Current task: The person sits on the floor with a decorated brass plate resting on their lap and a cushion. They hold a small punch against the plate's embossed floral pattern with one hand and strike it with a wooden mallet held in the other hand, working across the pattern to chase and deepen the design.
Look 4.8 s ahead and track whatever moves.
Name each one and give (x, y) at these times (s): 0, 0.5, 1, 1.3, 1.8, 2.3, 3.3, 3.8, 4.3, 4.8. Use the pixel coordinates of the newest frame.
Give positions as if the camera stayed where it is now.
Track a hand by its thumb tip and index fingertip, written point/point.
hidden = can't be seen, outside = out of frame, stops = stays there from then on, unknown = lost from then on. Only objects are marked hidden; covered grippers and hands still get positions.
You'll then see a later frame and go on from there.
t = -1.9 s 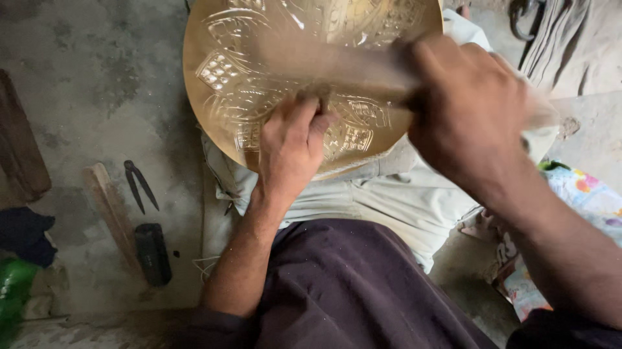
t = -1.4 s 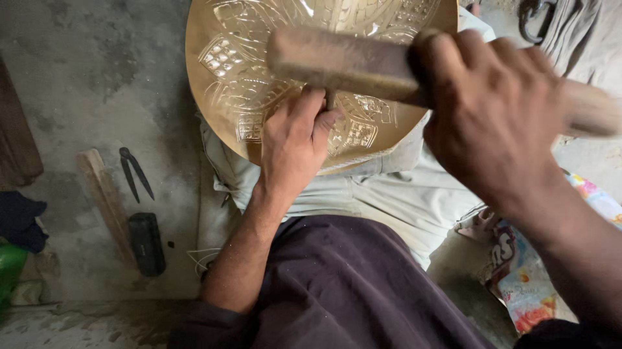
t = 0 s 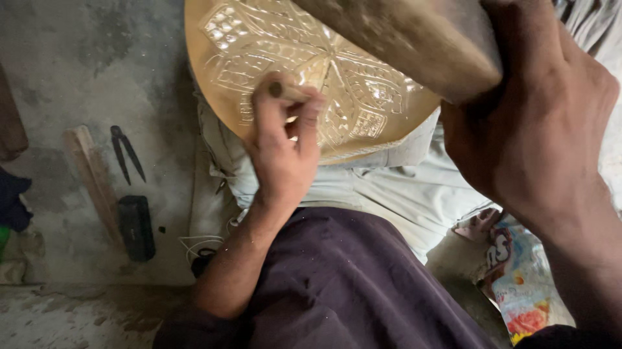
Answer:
wooden mallet: (437, 44) (418, 43) (416, 69) (418, 80) (424, 75) (369, 45) (345, 41) (409, 67) (417, 64) (405, 56)
small metal punch: (292, 93) (325, 83) (321, 98) (319, 98) (315, 96) (311, 95) (305, 98) (308, 108) (306, 105) (304, 101)
left hand: (316, 100)/(294, 79) (344, 96)/(327, 74) (339, 98)/(320, 103) (334, 100)/(315, 100) (336, 102)/(313, 100) (337, 104)/(313, 95) (331, 104)/(313, 108) (333, 105)/(312, 107) stops
right hand: (480, 86)/(481, 22) (461, 78)/(481, 19) (451, 76)/(444, 46) (468, 73)/(458, 47) (435, 70)/(426, 45) (441, 80)/(439, 31) (423, 55)/(426, 48) (426, 62)/(420, 46) (437, 50)/(421, 35) (437, 65)/(431, 41)

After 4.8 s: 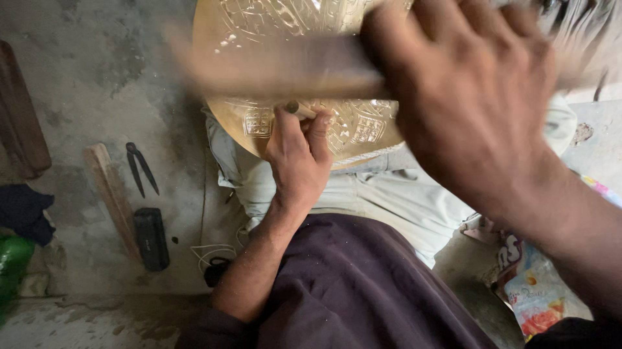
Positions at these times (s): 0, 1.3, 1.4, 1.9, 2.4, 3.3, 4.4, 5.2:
wooden mallet: (389, 66) (459, 65) (451, 66) (509, 106) (519, 191) (489, 135) (487, 127) (468, 114)
small metal punch: (302, 111) hidden hidden hidden (341, 96) (370, 103) (331, 78) (343, 97)
left hand: (329, 113)/(311, 112) (327, 116)/(309, 115) (327, 116)/(310, 116) (320, 119)/(300, 108) (347, 108)/(341, 75) (375, 124)/(373, 98) (359, 101)/(350, 84) (355, 110)/(347, 93)
right hand: (419, 72)/(411, 51) (384, 67)/(394, 47) (383, 56)/(402, 48) (462, 78)/(469, 60) (482, 211)/(515, 195) (514, 184)/(531, 137) (505, 173)/(522, 120) (504, 162)/(507, 100)

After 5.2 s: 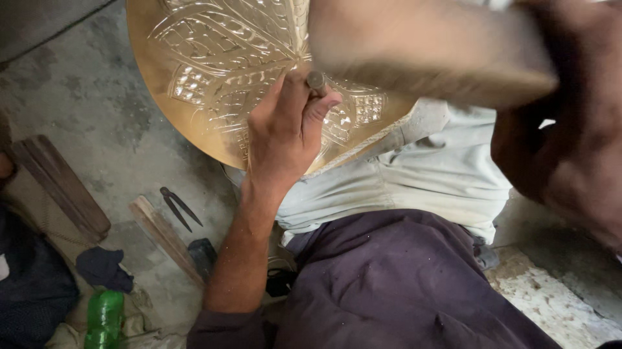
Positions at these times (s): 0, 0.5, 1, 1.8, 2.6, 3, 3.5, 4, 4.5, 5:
wooden mallet: (466, 53) (454, 35) (396, 65) (378, 72) (398, 75) (386, 82) (361, 92) (373, 93) (552, 29) (481, 20)
small metal punch: (317, 85) (307, 84) hidden hidden hidden hidden hidden hidden (323, 69) (332, 71)
left hand: (335, 94)/(320, 79) (325, 89)/(308, 72) (312, 106)/(298, 93) (313, 115)/(303, 107) (312, 119)/(307, 121) (311, 115)/(303, 122) (313, 119)/(300, 116) (307, 120)/(295, 118) (337, 91)/(323, 55) (339, 92)/(325, 67)
right hand: (535, 96)/(511, 18) (514, 77)/outside (478, 76)/(437, 4) (477, 70)/(410, 2) (485, 76)/(434, 16) (445, 80)/(414, 21) (449, 75)/(399, 7) (470, 90)/(423, 25) (519, 81)/(535, 19) (508, 40)/outside

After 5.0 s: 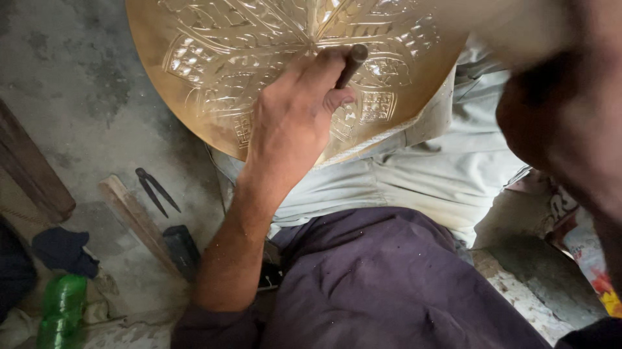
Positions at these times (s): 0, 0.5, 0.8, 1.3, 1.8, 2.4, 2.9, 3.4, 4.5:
wooden mallet: (520, 34) (442, 40) (393, 44) (568, 105) (554, 123) (598, 20) (363, 76) outside outside
small metal punch: (351, 67) (327, 84) (269, 122) (171, 185) (290, 122) (304, 102) (309, 97) (313, 92) (343, 72)
left hand: (355, 90)/(344, 61) (342, 88)/(330, 80) (324, 95)/(308, 86) (217, 169)/(185, 169) (314, 127)/(287, 113) (332, 106)/(310, 102) (328, 110)/(308, 105) (341, 102)/(318, 88) (356, 91)/(340, 57)
right hand: (541, 58)/outside (518, 56)/(493, 7) (506, 66)/(465, 15) (520, 130)/(544, 119) (518, 139)/(532, 127) (531, 91)/(610, 19) (471, 38)/outside (516, 22)/outside (579, 60)/outside

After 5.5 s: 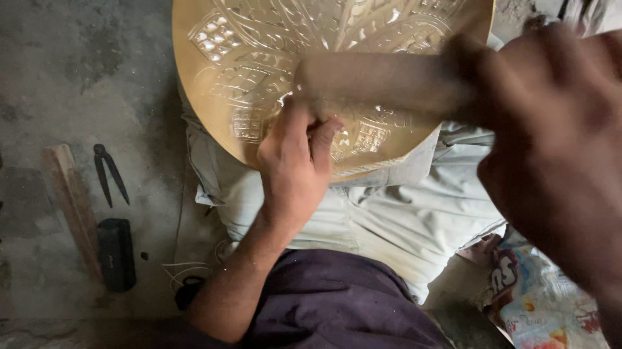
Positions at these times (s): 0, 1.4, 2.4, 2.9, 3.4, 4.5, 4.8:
wooden mallet: (437, 87) (532, 98) (544, 101) (493, 112) (472, 103) (494, 102) (551, 104)
small metal punch: (319, 111) (361, 108) (362, 102) (361, 104) (355, 107) (365, 101) (367, 103)
left hand: (338, 121)/(322, 112) (365, 131)/(360, 100) (366, 127)/(362, 96) (366, 124)/(366, 94) (367, 126)/(357, 96) (370, 127)/(363, 94) (371, 127)/(364, 97)
right hand: (506, 128)/(470, 42) (536, 141)/(547, 68) (530, 145)/(523, 88) (527, 147)/(522, 96) (528, 136)/(520, 94) (522, 140)/(514, 114) (521, 144)/(517, 115)

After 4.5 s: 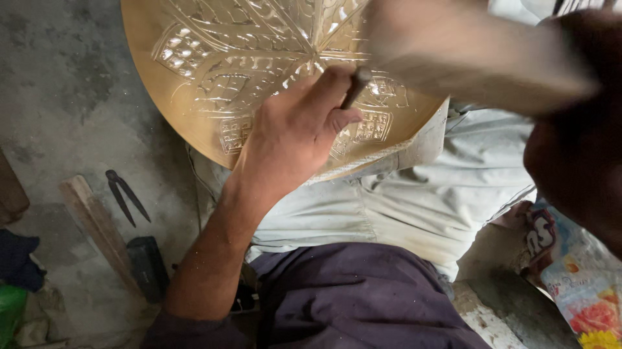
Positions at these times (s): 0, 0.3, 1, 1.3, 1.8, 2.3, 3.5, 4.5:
wooden mallet: (505, 63) (577, 56) (588, 69) (586, 49) (486, 86) (541, 67) (493, 185) (524, 94)
small metal punch: (355, 89) (357, 92) (351, 90) (348, 91) (350, 96) (317, 94) (420, 138) (395, 85)
left hand: (366, 117)/(351, 83) (366, 116)/(353, 86) (364, 116)/(350, 79) (361, 116)/(345, 85) (365, 113)/(351, 83) (347, 106)/(327, 100) (394, 124)/(421, 131) (372, 94)/(396, 74)
right hand: (546, 103)/(532, 73) (545, 108)/(535, 75) (532, 104)/(528, 63) (530, 108)/(528, 65) (518, 127)/(521, 80) (515, 116)/(525, 62) (479, 211)/(510, 181) (515, 143)/(546, 103)

